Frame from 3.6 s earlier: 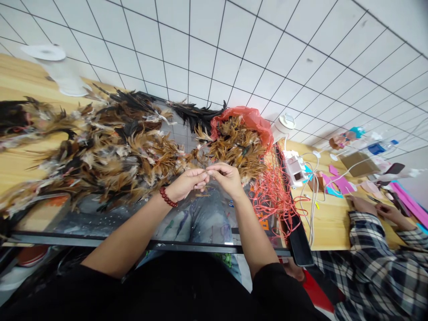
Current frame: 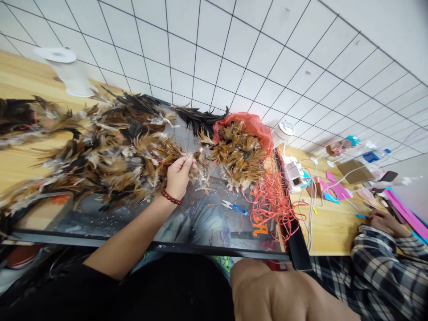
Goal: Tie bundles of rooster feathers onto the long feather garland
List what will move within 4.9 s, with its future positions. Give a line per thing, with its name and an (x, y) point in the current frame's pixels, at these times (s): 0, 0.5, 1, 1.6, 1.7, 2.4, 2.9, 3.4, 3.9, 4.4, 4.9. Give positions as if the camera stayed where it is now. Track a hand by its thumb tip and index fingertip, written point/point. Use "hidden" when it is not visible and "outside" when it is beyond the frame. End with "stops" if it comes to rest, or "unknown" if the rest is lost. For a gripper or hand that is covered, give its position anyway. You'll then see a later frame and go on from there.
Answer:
small bundle of brown rooster feathers: (191, 165) (189, 163) (189, 163) (194, 168) (198, 169) (205, 177) (208, 179) (207, 178) (207, 179) (210, 181) (210, 187)
left hand: (192, 158)/(195, 163) (191, 157)/(193, 161) (190, 155)/(192, 160) (196, 162)/(198, 166) (200, 165)/(201, 169) (209, 174)/(209, 173) (212, 175)/(210, 173) (211, 174)/(208, 174) (212, 176)/(209, 177) (215, 178)/(213, 179) (219, 186)/(214, 187)

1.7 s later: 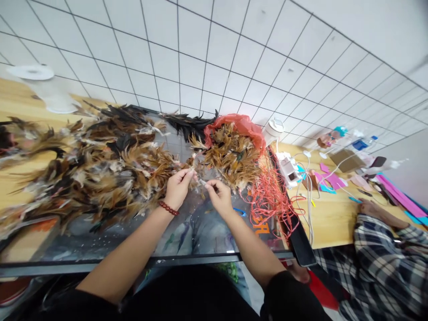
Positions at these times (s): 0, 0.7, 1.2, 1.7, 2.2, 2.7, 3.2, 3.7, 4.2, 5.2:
small bundle of brown rooster feathers: (193, 176) (200, 184) (203, 185) (202, 184) (203, 185) (205, 187) (206, 193) (200, 189) (176, 172) (190, 173)
left hand: (193, 171)/(196, 175) (204, 179)/(203, 178) (207, 181)/(205, 179) (206, 180)/(203, 179) (207, 181)/(204, 183) (210, 183)/(208, 184) (214, 191)/(210, 192) (207, 178)/(203, 182) (179, 159)/(179, 165) (192, 168)/(194, 171)
right hand: (206, 185)/(206, 188) (206, 182)/(206, 188) (207, 181)/(204, 184) (208, 182)/(208, 181) (210, 180)/(208, 180) (211, 181)/(209, 182) (212, 185)/(208, 182) (221, 177)/(216, 176) (200, 185)/(200, 182) (207, 193)/(203, 193)

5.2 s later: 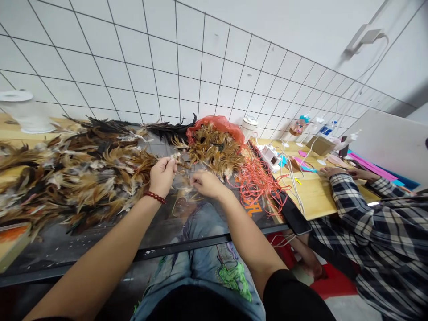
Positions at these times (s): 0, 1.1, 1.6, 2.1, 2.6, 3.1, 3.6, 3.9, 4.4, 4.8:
small bundle of brown rooster feathers: (175, 165) (190, 174) (185, 169) (183, 168) (183, 169) (187, 174) (188, 174) (185, 179) (183, 176) (182, 175)
left hand: (176, 159)/(178, 163) (192, 171)/(192, 176) (187, 167)/(188, 171) (185, 166)/(187, 171) (185, 165)/(185, 171) (194, 169)/(190, 174) (195, 170)/(192, 176) (197, 172)/(192, 178) (192, 166)/(188, 173) (190, 167)/(188, 172)
right hand: (195, 184)/(191, 185) (196, 170)/(192, 162) (194, 179)/(191, 177) (198, 182)/(193, 184) (195, 171)/(191, 168) (194, 169)/(192, 171) (194, 166)/(191, 165) (190, 167)/(189, 168) (197, 176)/(195, 176) (206, 181)/(200, 183)

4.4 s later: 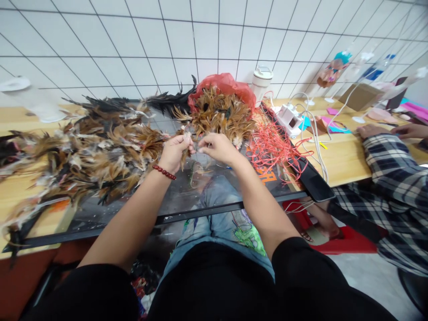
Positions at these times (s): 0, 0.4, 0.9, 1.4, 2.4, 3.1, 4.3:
small bundle of brown rooster feathers: (187, 149) (186, 147) (188, 147) (187, 147) (194, 146) (179, 141) (169, 140)
left hand: (194, 136)/(191, 145) (192, 138)/(191, 144) (197, 138)/(196, 145) (194, 137)/(193, 144) (198, 143)/(196, 151) (185, 133)/(182, 140) (170, 129)/(172, 136)
right hand: (202, 148)/(199, 148) (213, 153)/(207, 155) (205, 139)/(198, 135) (205, 137)/(201, 139) (199, 141)/(196, 142) (196, 133)/(191, 133) (227, 98)/(227, 99)

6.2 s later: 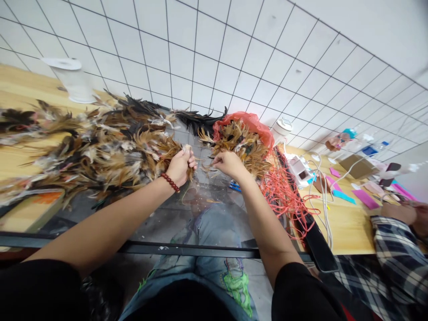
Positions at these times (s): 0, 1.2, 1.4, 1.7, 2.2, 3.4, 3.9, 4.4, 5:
small bundle of brown rooster feathers: (189, 161) (197, 163) (196, 161) (196, 162) (199, 167) (192, 163) (195, 163) stops
left hand: (193, 145)/(192, 154) (202, 155)/(200, 162) (201, 153)/(198, 161) (201, 152)/(197, 161) (207, 156)/(202, 165) (198, 151)/(195, 159) (200, 151)/(198, 160) (200, 150)/(199, 156) (201, 150)/(199, 156)
right hand: (212, 167)/(213, 166) (210, 157)/(210, 159) (212, 156)/(209, 155) (207, 160)/(209, 162) (211, 162)/(209, 165) (216, 153)/(215, 154) (206, 155)/(208, 157) (200, 157)/(205, 161) (205, 152)/(199, 148)

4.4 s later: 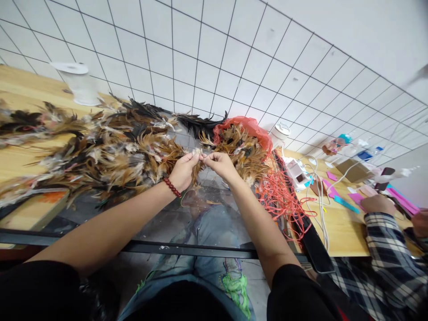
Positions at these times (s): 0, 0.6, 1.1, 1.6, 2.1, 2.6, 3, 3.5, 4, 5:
left hand: (202, 153)/(201, 158) (202, 153)/(201, 159) (205, 155)/(203, 162) (205, 156)/(203, 162) (204, 155)/(202, 161) (205, 157)/(203, 163) (205, 156)/(203, 162) (208, 160)/(205, 165) (202, 153)/(199, 160) (202, 152)/(199, 161)
right hand: (202, 159)/(206, 163) (206, 154)/(200, 151) (207, 152)/(202, 150) (208, 154)/(203, 149) (207, 158)/(201, 151) (206, 161)/(203, 156) (208, 156)/(207, 159) (208, 157)/(204, 160) (198, 159)/(201, 165) (208, 159)/(204, 156)

